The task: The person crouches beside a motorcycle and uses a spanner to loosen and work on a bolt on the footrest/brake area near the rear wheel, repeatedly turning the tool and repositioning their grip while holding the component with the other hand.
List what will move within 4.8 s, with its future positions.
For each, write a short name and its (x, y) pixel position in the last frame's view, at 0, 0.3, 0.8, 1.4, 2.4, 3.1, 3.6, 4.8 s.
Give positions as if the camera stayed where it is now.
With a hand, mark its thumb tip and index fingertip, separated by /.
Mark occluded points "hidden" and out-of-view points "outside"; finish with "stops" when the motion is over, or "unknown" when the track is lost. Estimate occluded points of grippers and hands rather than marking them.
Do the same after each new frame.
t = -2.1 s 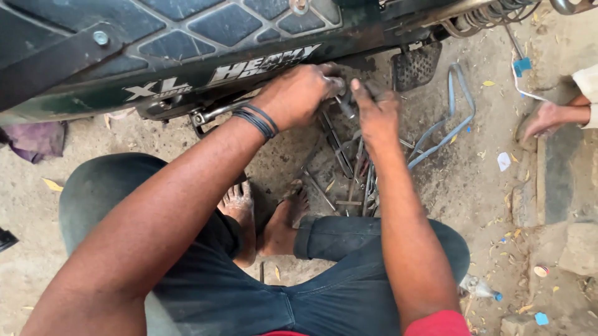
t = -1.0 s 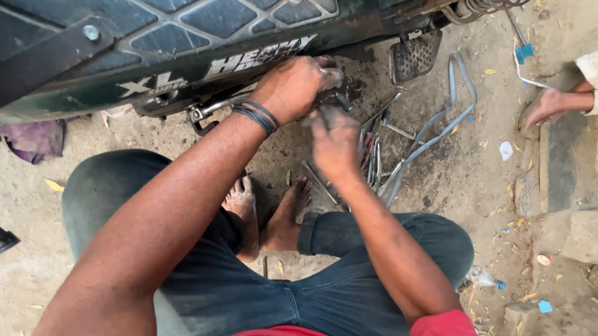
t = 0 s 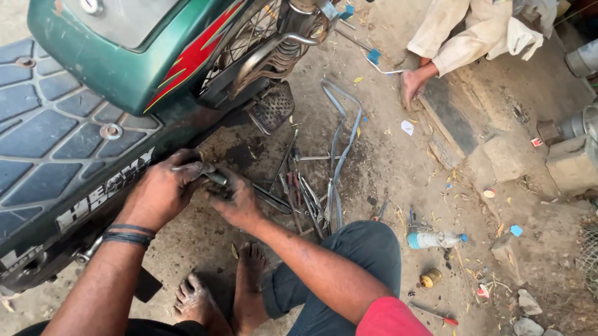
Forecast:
grey rubber strip: (215, 185) (211, 184) (213, 179) (210, 175) (214, 180) (222, 162) (228, 168) (224, 169)
left hand: (194, 186)/(205, 170) (199, 186)/(209, 168) (203, 185)/(211, 167) (191, 183)/(201, 139) (197, 181)/(208, 167) (192, 179)/(204, 167) (189, 183)/(215, 169) (186, 183)/(211, 167)
right hand: (210, 192)/(211, 173) (206, 187)/(204, 185) (219, 179)/(218, 203) (218, 178)/(219, 202) (222, 181)/(224, 187) (231, 158)/(240, 163) (224, 166)/(225, 148) (223, 172)/(230, 149)

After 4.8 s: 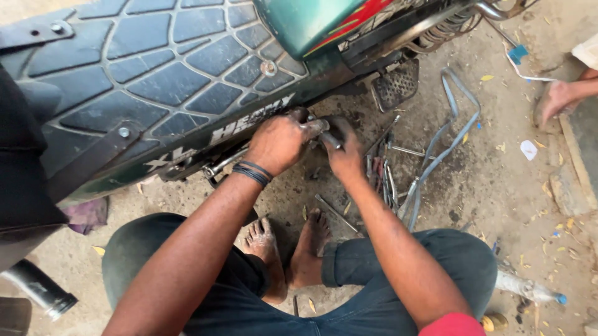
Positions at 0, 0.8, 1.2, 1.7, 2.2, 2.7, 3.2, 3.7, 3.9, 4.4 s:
grey rubber strip: (326, 134) (317, 139) (310, 145) (303, 151) (325, 133) (325, 137) (312, 144) (325, 130) (323, 140) (321, 139)
left hand: (295, 136)/(321, 128) (299, 134)/(313, 128) (302, 133)/(305, 125) (297, 149)/(308, 127) (294, 131)/(311, 111) (303, 133)/(314, 129) (301, 138)/(310, 128) (296, 138)/(311, 125) (295, 136)/(315, 126) (300, 138)/(315, 128)
right hand: (326, 137)/(338, 117) (319, 147)/(319, 148) (317, 132)/(323, 129) (297, 155)/(298, 143) (330, 115)/(341, 124) (332, 124)/(330, 124) (304, 151)/(306, 141) (331, 116)/(333, 125) (326, 125)/(323, 122) (316, 145)/(317, 133)

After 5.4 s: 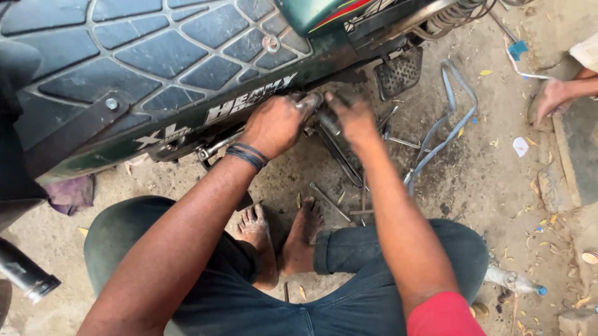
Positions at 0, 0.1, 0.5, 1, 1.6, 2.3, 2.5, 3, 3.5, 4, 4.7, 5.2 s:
grey rubber strip: (325, 116) (325, 123) (321, 125) (313, 124) (331, 105) (325, 121) (324, 124) (312, 122) (306, 135) (324, 113) (322, 110) (305, 142)
left hand: (294, 115)/(313, 103) (295, 115)/(314, 106) (297, 116)/(312, 108) (298, 125)/(317, 106) (299, 113)/(314, 101) (296, 113)/(315, 100) (295, 117)/(299, 117) (290, 122)/(304, 108) (296, 109)/(298, 105) (296, 112)/(300, 106) (297, 109)/(309, 99) (297, 113)/(309, 101)
right hand: (332, 101)/(332, 97) (326, 116)/(323, 104) (310, 132)/(314, 118) (309, 127)/(304, 124) (335, 83)/(335, 93) (326, 99)/(320, 102) (322, 109)/(315, 105) (303, 123)/(303, 112) (295, 148)/(303, 128) (329, 93)/(337, 99) (332, 104)/(335, 116) (308, 129)/(299, 145)

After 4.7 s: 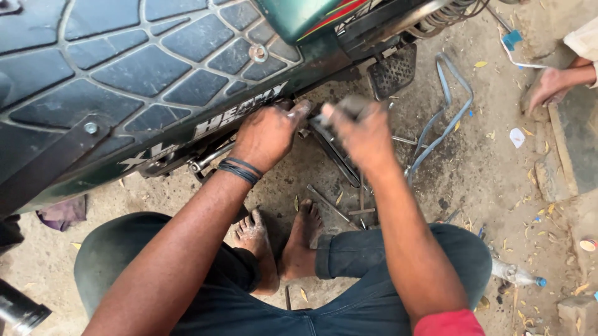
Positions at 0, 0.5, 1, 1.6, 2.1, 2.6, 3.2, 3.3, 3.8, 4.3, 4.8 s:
grey rubber strip: (316, 118) (299, 153) (317, 128) (305, 138) (320, 123) (320, 133) (299, 146) (277, 170) (297, 190) (321, 131) hidden
left hand: (291, 117)/(302, 106) (290, 121)/(303, 107) (300, 120)/(303, 115) (299, 120)/(294, 116) (289, 125)/(300, 118) (298, 124)/(305, 117) (292, 127)/(302, 121) (293, 124)/(304, 120) (301, 118)/(292, 114) (294, 129)/(305, 118) (315, 148)/(327, 128)
right hand: (326, 111)/(330, 124) (302, 140)/(293, 156) (311, 120)/(309, 113) (293, 145)/(298, 133) (328, 114)/(327, 126) (326, 114)/(325, 112) (276, 187)/(276, 178) (245, 228)/(244, 219) (276, 265)/(276, 250) (307, 146)/(323, 120) (295, 153)/(299, 146)

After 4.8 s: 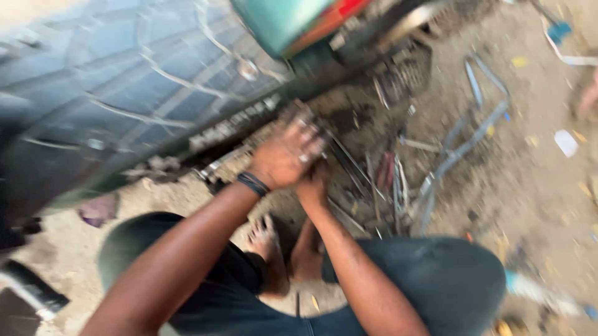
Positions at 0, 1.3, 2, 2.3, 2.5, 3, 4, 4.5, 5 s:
grey rubber strip: hidden (302, 152) (301, 158) (323, 136) (324, 137) (324, 146) (315, 157) (331, 140) (325, 145)
left hand: (315, 159)/(327, 138) (295, 138)/(312, 127) (302, 132)/(301, 123) (291, 140)/(311, 125) (293, 137)/(313, 121) (291, 140)/(322, 134) (309, 132)/(307, 123) (297, 141)/(325, 136) (298, 140)/(325, 131)
right hand: (303, 161)/(307, 154) (293, 173)/(292, 174) (290, 169)/(286, 179) (339, 130)/(328, 127) (344, 120)/(331, 124) (327, 133)/(326, 137) (312, 160)/(303, 174) (334, 128)/(329, 136) (325, 146)/(322, 146)

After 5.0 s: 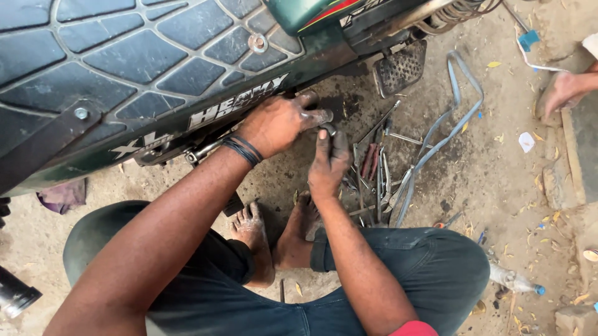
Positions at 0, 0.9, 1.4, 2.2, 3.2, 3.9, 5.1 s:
grey rubber strip: (323, 131) (347, 130) (326, 133) (324, 143) (320, 157) (519, 149) (319, 131)
left hand: (296, 124)/(324, 116) (286, 129)/(318, 120) (288, 130)/(328, 124) (288, 126)/(326, 120) (302, 136)/(325, 120) (300, 133)/(312, 122) (301, 138)/(319, 121)
right hand: (324, 131)/(320, 131) (355, 140)/(361, 141) (316, 127)/(318, 124) (331, 147)/(322, 157) (308, 187)/(316, 184) outside (313, 140)/(315, 130)

